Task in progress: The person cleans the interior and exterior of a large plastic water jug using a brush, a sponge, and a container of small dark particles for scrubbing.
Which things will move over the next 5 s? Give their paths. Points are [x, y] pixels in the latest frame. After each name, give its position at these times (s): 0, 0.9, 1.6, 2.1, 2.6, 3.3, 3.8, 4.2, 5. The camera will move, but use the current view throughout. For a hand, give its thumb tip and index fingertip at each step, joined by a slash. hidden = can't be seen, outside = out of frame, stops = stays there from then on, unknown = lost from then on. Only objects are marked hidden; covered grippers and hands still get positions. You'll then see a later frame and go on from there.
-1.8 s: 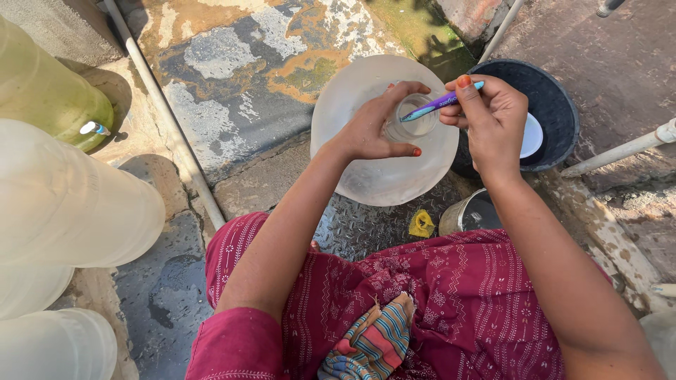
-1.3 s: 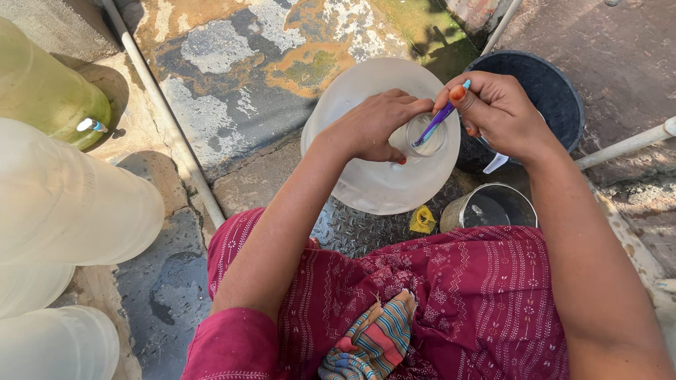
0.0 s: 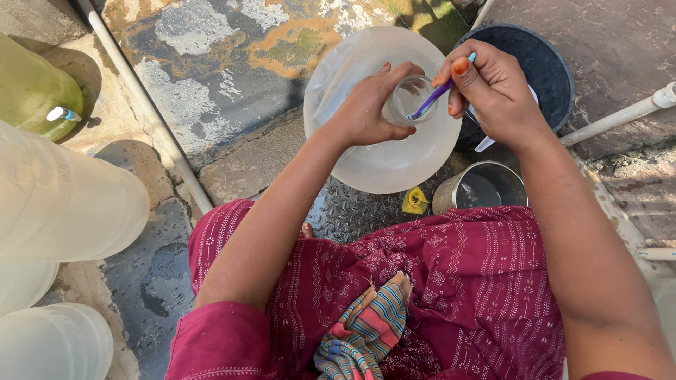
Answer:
large clear plastic water jug: [382, 111] [379, 102] [388, 75] [375, 94] [367, 103] [360, 104] [354, 90] [347, 96] [352, 115]
purple and teal toothbrush: [440, 90] hidden [462, 189] stops
yellow sponge: [415, 201] [415, 201] [445, 150] [483, 84] [435, 92] [406, 74] [364, 110] [383, 50] [334, 44]
left hand: [410, 131]/[417, 75] [404, 125]/[412, 80] [403, 104]/[409, 62] [390, 119]/[396, 80] [387, 126]/[395, 84] [395, 106]/[384, 87] [373, 75]/[351, 52] [334, 75]/[320, 59] [332, 80]/[326, 73]
right hand: [454, 64]/[439, 80] [442, 179]/[444, 170] [416, 159]/[414, 156] [485, 95]/[495, 72] [433, 106]/[437, 63] [410, 93]/[420, 55] [351, 164]/[369, 105] [365, 113]/[384, 62] [338, 74]/[332, 49]

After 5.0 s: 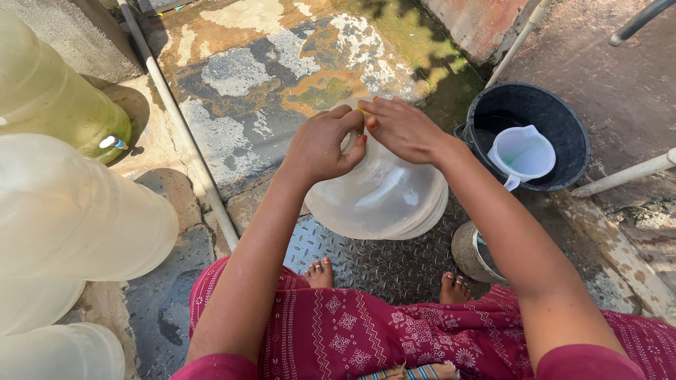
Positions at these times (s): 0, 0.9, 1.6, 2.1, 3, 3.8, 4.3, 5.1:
large clear plastic water jug: [375, 174] [379, 168] [371, 160] [369, 156] [371, 157] [386, 156] [387, 152] [386, 150]
yellow sponge: [362, 109] [387, 98] [422, 118] [410, 113] [340, 183] [423, 135] [428, 137] [438, 205]
left hand: [358, 141]/[352, 133] [356, 136]/[351, 128] [340, 116]/[333, 113] [329, 114]/[322, 112] [337, 121]/[325, 115] [332, 127]/[320, 119] [331, 117]/[316, 113] [322, 114]/[306, 111]
right hand: [364, 135]/[360, 107] [398, 101]/[385, 97] [429, 152]/[426, 112] [420, 150]/[413, 110] [314, 241]/[329, 172] [438, 171]/[428, 137] [432, 174]/[428, 147] [486, 198]/[440, 190]

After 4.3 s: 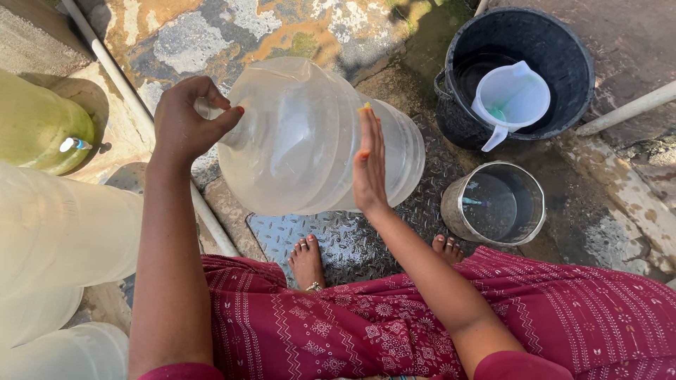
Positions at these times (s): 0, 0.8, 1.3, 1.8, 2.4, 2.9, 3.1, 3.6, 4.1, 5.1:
large clear plastic water jug: [317, 138] [321, 133] [319, 130] [323, 132] [318, 131] [315, 124] [312, 124] [307, 125] [306, 135] [319, 123]
yellow sponge: [365, 110] [415, 171] [389, 122] [433, 144] [408, 127] [343, 166] [337, 77] [320, 125] [258, 189] [389, 127]
left hand: [238, 113]/[218, 112] [230, 110]/[210, 110] [233, 106]/[214, 106] [232, 106]/[213, 107] [234, 107]/[214, 105] [231, 102]/[212, 100] [233, 102]/[215, 99] [236, 100]/[220, 98] stops
right hand: [373, 155]/[373, 119] [465, 155]/[416, 152] [386, 156]/[396, 125] [435, 144]/[432, 140] [390, 145]/[407, 115] [316, 209]/[331, 157] [362, 100]/[338, 68] [295, 176]/[305, 119] [241, 253]/[240, 183] [376, 160]/[391, 124]

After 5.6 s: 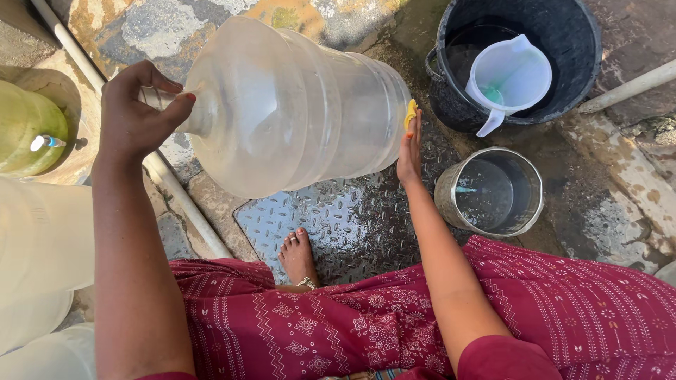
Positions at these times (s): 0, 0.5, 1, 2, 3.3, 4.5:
large clear plastic water jug: [294, 109] [296, 126] [298, 126] [289, 131] [270, 135] [275, 131]
yellow sponge: [411, 114] [416, 128] [333, 102] [360, 99] [290, 78] [339, 125]
left hand: [186, 101]/[168, 101] [176, 98]/[158, 102] [184, 94]/[163, 99] [202, 109]/[165, 67] [209, 100]/[182, 96] [200, 92]/[174, 87]
right hand: [412, 136]/[415, 115] [454, 127]/[410, 119] [345, 156]/[344, 100] [379, 122]/[367, 89] [270, 141]/[285, 76] [313, 188]/[339, 123]

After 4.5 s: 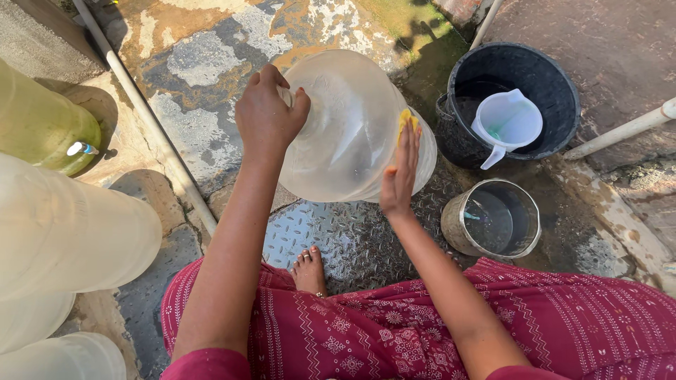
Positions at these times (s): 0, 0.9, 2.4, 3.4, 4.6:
large clear plastic water jug: [351, 129] [361, 125] [358, 126] [355, 126] [370, 124]
yellow sponge: [408, 122] [401, 138] [435, 141] [417, 180] [404, 124]
left hand: [300, 93]/[280, 88] [293, 93]/[279, 88] [276, 93]/[263, 91] [268, 93]/[257, 91] [303, 93]/[281, 88]
right hand: [386, 169]/[403, 125] [388, 179]/[406, 139] [431, 144]/[437, 140] [462, 177]/[419, 170] [392, 175]/[401, 127]

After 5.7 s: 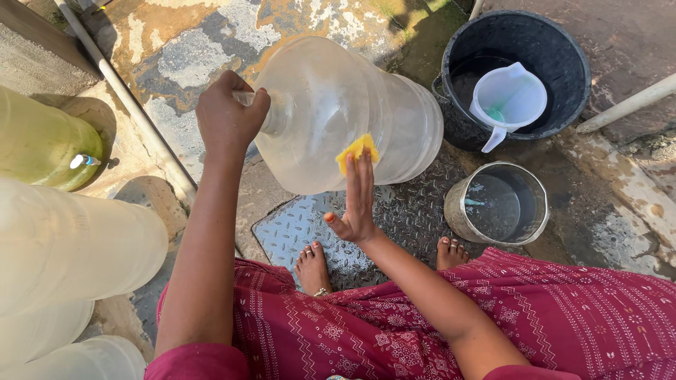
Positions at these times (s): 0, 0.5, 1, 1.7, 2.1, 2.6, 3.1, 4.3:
large clear plastic water jug: [342, 118] [339, 124] [331, 134] [312, 150] [310, 142] [315, 135] [318, 128] [322, 125]
yellow sponge: [358, 153] [354, 93] [349, 77] [284, 152] [334, 99] [331, 152] [353, 148] [398, 174]
left hand: [262, 96]/[246, 95] [263, 100]/[245, 99] [271, 117]/[252, 107] [246, 103]/[234, 108] [238, 102]/[222, 104] [232, 97]/[216, 98] [229, 92]/[215, 96] [219, 92]/[214, 93]
right hand: [329, 215]/[354, 157] [358, 143]/[353, 98] [340, 125]/[344, 83] [251, 228]/[270, 159] [325, 151]/[329, 103] [312, 211]/[329, 157] [345, 204]/[357, 149] [443, 168]/[397, 164]

